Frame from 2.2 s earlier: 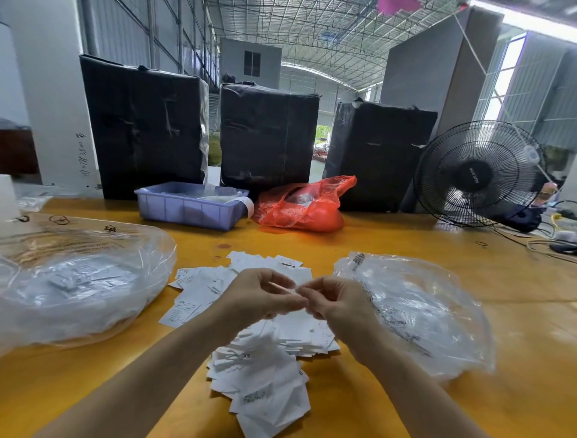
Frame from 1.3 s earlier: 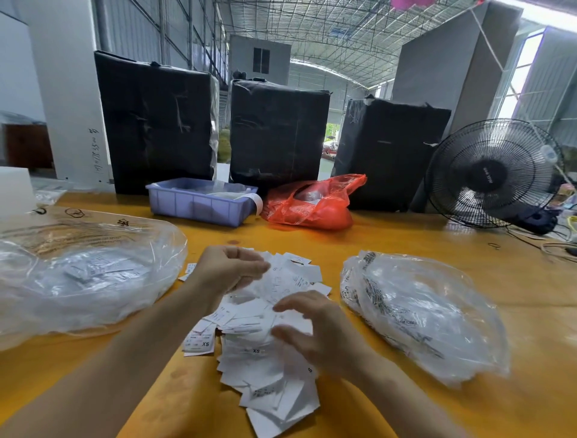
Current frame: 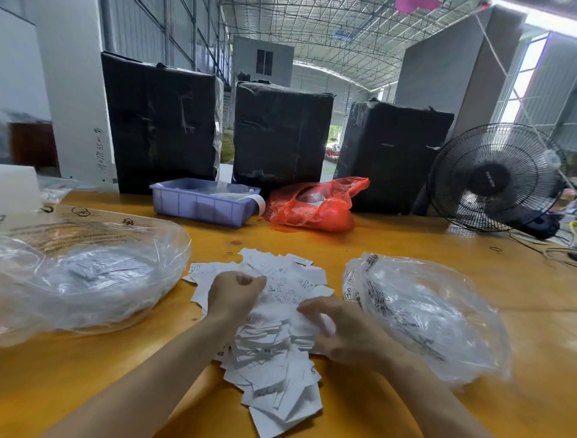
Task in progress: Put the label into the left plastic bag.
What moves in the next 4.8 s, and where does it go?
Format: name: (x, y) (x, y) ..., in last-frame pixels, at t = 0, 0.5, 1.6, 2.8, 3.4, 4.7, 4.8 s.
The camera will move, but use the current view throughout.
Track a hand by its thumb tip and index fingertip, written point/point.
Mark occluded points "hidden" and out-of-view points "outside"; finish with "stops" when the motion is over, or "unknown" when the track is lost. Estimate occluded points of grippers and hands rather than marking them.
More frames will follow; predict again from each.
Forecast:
white printed label: hidden (319, 296) (321, 298) (324, 274) (314, 288) (289, 300) (288, 304)
small clear plastic sleeve: hidden (281, 269) (303, 289) (305, 291) (305, 292) (289, 300) (288, 303)
left hand: (262, 273)/(258, 287) (292, 269)/(281, 268) (311, 303)/(303, 288) (314, 302)/(302, 288) (308, 296)/(301, 284) (297, 258)/(303, 277) (298, 259)/(302, 278)
right hand: (313, 330)/(293, 303) (321, 293)/(322, 292) (317, 283)/(320, 288) (317, 279)/(319, 270) (310, 295)/(306, 289) (296, 292)/(298, 278) (292, 297)/(298, 283)

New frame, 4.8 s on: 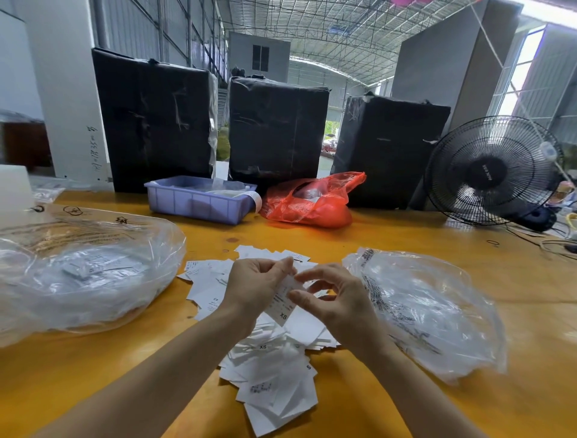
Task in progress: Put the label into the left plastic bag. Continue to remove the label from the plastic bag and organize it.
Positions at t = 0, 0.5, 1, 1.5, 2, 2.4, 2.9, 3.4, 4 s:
white printed label: (283, 300) (296, 293) (161, 225) hidden hidden hidden hidden hidden hidden
small clear plastic sleeve: (283, 299) (296, 292) (161, 225) hidden hidden hidden hidden hidden hidden
left hand: (293, 255)/(297, 274) (307, 275)/(301, 287) (158, 222)/(157, 236) (157, 242)/(135, 226) (277, 262)/(279, 251) (230, 285)/(246, 282) (224, 293)/(246, 284) (284, 268)/(286, 283) (264, 283)/(254, 281)
right hand: (287, 293)/(292, 279) (308, 282)/(311, 278) (332, 263)/(330, 258) (405, 298)/(422, 303) (420, 286)/(415, 298) (421, 294)/(410, 299) (407, 270)/(409, 287) (276, 280)/(286, 298) (279, 288)/(277, 295)

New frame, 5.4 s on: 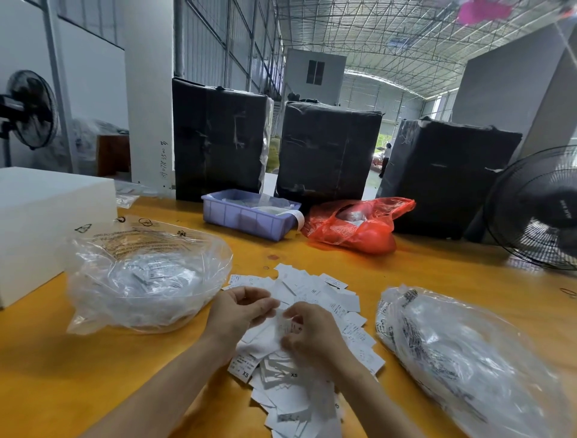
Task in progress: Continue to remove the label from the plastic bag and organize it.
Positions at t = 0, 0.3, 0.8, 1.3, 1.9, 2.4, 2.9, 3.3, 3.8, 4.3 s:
white printed label: (294, 327) (331, 310) (327, 305) (293, 321) (314, 324) (334, 288) (321, 292) (314, 299) (316, 298) (311, 307)
small clear plastic sleeve: (275, 312) (282, 311) (293, 314) (272, 315) (293, 330) (299, 320) (301, 318) stops
left hand: (275, 304)/(270, 297) (286, 313)/(275, 298) (296, 319)/(286, 305) (280, 298)/(266, 281) (307, 351)/(313, 322) (301, 317)/(301, 317) (298, 309)/(302, 311) stops
right hand: (283, 333)/(281, 315) (320, 309)/(322, 306) (314, 298)/(314, 292) (275, 322)/(277, 331) (299, 337)/(298, 339) (330, 287)/(324, 288) (313, 294)/(313, 285) (308, 304)/(308, 298) (311, 301)/(312, 298) (306, 309)/(311, 311)

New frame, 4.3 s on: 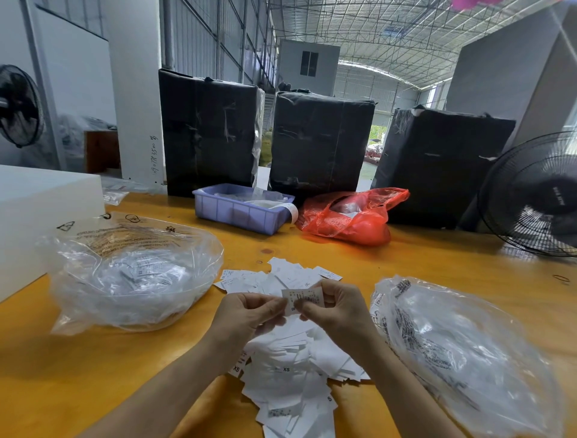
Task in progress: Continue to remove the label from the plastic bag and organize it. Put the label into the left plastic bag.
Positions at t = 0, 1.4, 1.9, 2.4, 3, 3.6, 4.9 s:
white printed label: (303, 300) (306, 285) (301, 290) (303, 287) (298, 299) (286, 320) (289, 300)
small clear plastic sleeve: (290, 309) (287, 309) (289, 309) (291, 308) (290, 307) (286, 320) (289, 300)
right hand: (298, 303)/(303, 304) (311, 287)/(310, 288) (308, 289)/(309, 292) (309, 288)/(310, 292) (304, 299)/(307, 302) (295, 303)/(284, 312) (307, 291)/(308, 290)

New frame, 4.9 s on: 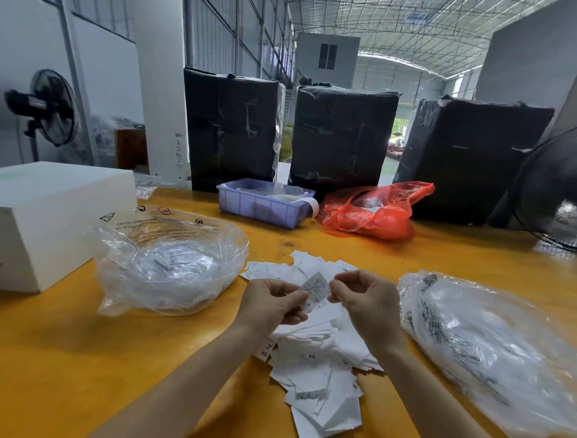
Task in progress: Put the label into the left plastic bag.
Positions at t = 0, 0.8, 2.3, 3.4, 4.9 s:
small clear plastic sleeve: hidden hidden (349, 301) (309, 273) (328, 280)
left hand: (307, 294)/(306, 295) (160, 252)/(155, 254) (351, 302)/(344, 297) (317, 262)/(313, 265) (329, 273)/(331, 279)
right hand: (332, 282)/(333, 281) (491, 315)/(479, 317) (355, 295)/(355, 297) (344, 299)/(334, 295) (355, 256)/(359, 257)

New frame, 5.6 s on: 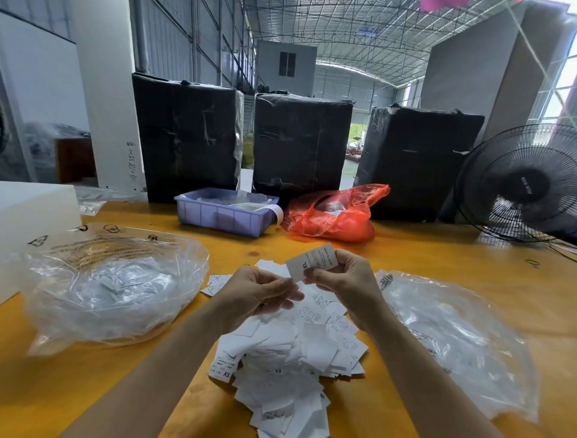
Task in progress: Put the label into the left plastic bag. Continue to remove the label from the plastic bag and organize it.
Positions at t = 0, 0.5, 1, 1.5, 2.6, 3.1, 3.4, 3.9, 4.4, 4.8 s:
white printed label: (312, 263) (308, 273) (290, 292) (274, 298) (292, 286) hidden hidden hidden hidden hidden
small clear plastic sleeve: (295, 288) (293, 285) (289, 295) (274, 298) (292, 286) hidden hidden hidden hidden hidden
left hand: (294, 283)/(301, 292) (289, 276)/(298, 284) (288, 275)/(295, 288) (279, 266)/(289, 274) (285, 291)/(286, 294) unknown
right hand: (305, 272)/(308, 259) (302, 283)/(302, 275) (303, 279)/(302, 272) (289, 278)/(284, 284) (308, 283)/(307, 284) (431, 292)/(433, 296) (412, 329)/(416, 315) (423, 306)/(413, 310) (410, 313)/(418, 313) (378, 256)/(377, 251)

